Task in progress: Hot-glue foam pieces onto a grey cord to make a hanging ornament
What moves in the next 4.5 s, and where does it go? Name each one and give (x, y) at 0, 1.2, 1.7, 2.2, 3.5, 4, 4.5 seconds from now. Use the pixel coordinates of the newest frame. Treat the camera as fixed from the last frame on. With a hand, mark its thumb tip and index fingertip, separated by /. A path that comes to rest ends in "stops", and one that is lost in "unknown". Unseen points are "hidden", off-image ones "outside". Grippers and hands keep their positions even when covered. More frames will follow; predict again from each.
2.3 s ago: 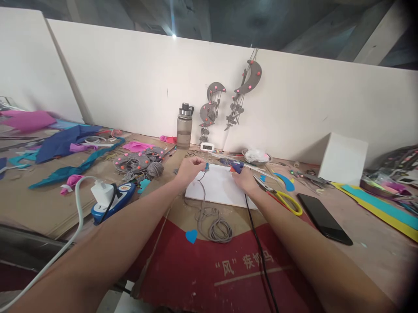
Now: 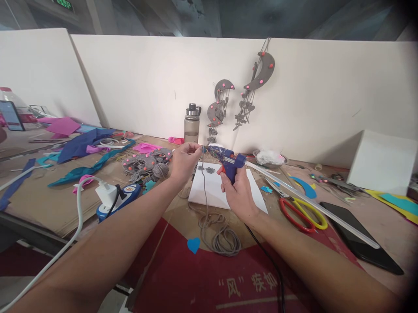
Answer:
small blue foam piece: (203, 150) (204, 150) (203, 149) (203, 148) (220, 164) (222, 167) (224, 167)
left hand: (202, 149)/(202, 150) (202, 150)/(202, 150) (200, 148)/(200, 149) (200, 148)/(201, 149) (214, 164)/(217, 164) (216, 165)/(218, 167) (218, 165)/(219, 166)
right hand: (224, 173)/(224, 167) (223, 174)/(225, 167) (224, 174)/(225, 168) (224, 175)/(225, 167) (221, 167)/(228, 164) (226, 167)/(227, 168) (229, 165)/(229, 169)

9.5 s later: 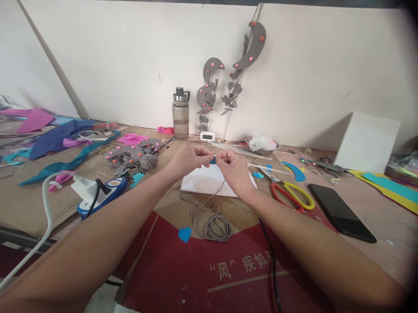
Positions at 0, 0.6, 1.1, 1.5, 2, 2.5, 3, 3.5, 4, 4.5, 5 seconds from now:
blue hot glue gun: hidden hidden hidden hidden (227, 162) (226, 155) (223, 143) (221, 146) (221, 149) (222, 146) (235, 153)
small blue foam piece: (213, 161) (211, 159) (210, 155) (204, 144) (192, 130) (198, 149) (193, 138) stops
left hand: (214, 158)/(214, 160) (213, 157)/(213, 159) (208, 154)/(207, 156) (203, 143)/(202, 145) (190, 129)/(190, 131) (199, 149)/(197, 151) (192, 138)/(191, 140) (192, 139)/(192, 141) (193, 139)/(193, 142) (193, 138)/(192, 141) (190, 139)/(190, 141)
right hand: (218, 159)/(217, 161) (217, 158)/(215, 157) (216, 157)/(214, 157) (215, 154)/(211, 165) (229, 170)/(234, 168) unknown

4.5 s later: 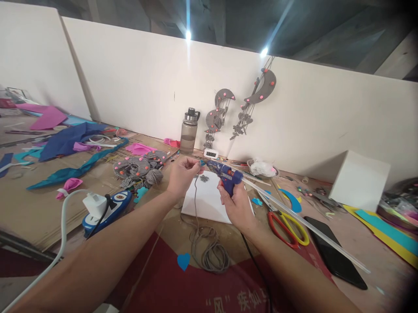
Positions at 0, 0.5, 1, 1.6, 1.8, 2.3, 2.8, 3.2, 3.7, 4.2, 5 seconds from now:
blue hot glue gun: (228, 176) (237, 178) hidden hidden hidden hidden hidden hidden hidden hidden (239, 191)
small blue foam piece: (202, 163) (202, 162) (207, 169) (211, 169) (213, 170) (213, 171) (213, 172) (212, 172) (214, 174) (213, 176) (198, 161)
left hand: (201, 163)/(199, 165) (198, 163)/(197, 164) (203, 170)/(205, 171) (209, 169)/(208, 170) (213, 169)/(211, 169) (211, 169)/(212, 170) (212, 171)/(212, 172) (212, 170)/(211, 171) (214, 170)/(214, 172) (213, 174)/(213, 175) (196, 159)/(197, 161)
right hand: (221, 187)/(223, 183) (235, 183)/(238, 191) (221, 175)/(223, 176) (217, 170)/(216, 174) (219, 169)/(218, 175) (219, 170)/(217, 176) (218, 171)/(219, 176) (219, 171)/(219, 176) (218, 173)/(219, 175) (219, 177)/(218, 178) (209, 179)/(205, 184)

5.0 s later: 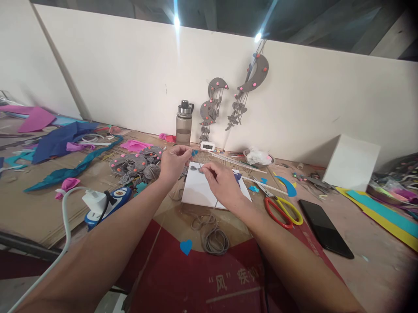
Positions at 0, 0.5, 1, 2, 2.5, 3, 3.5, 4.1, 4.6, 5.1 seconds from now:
blue hot glue gun: (236, 177) (236, 177) (227, 174) (231, 175) (231, 174) (238, 166) (234, 165) (229, 164) (227, 167) (223, 168)
small blue foam piece: (195, 153) (183, 142) (191, 144) (205, 170) (206, 171) (205, 171) (204, 171) (191, 153) (193, 154) (196, 154)
left hand: (192, 151)/(193, 153) (181, 141)/(179, 143) (188, 143)/(188, 146) (206, 169)/(203, 171) (206, 170)/(203, 172) (205, 168)/(203, 171) (204, 168)/(202, 170) (191, 152)/(189, 155) (191, 153)/(190, 155) (194, 153)/(192, 156)
right hand: (206, 169)/(203, 174) (188, 195)/(192, 203) (226, 179)/(233, 178) (229, 183)/(236, 185) (229, 183)/(234, 183) (235, 173)/(237, 176) unknown

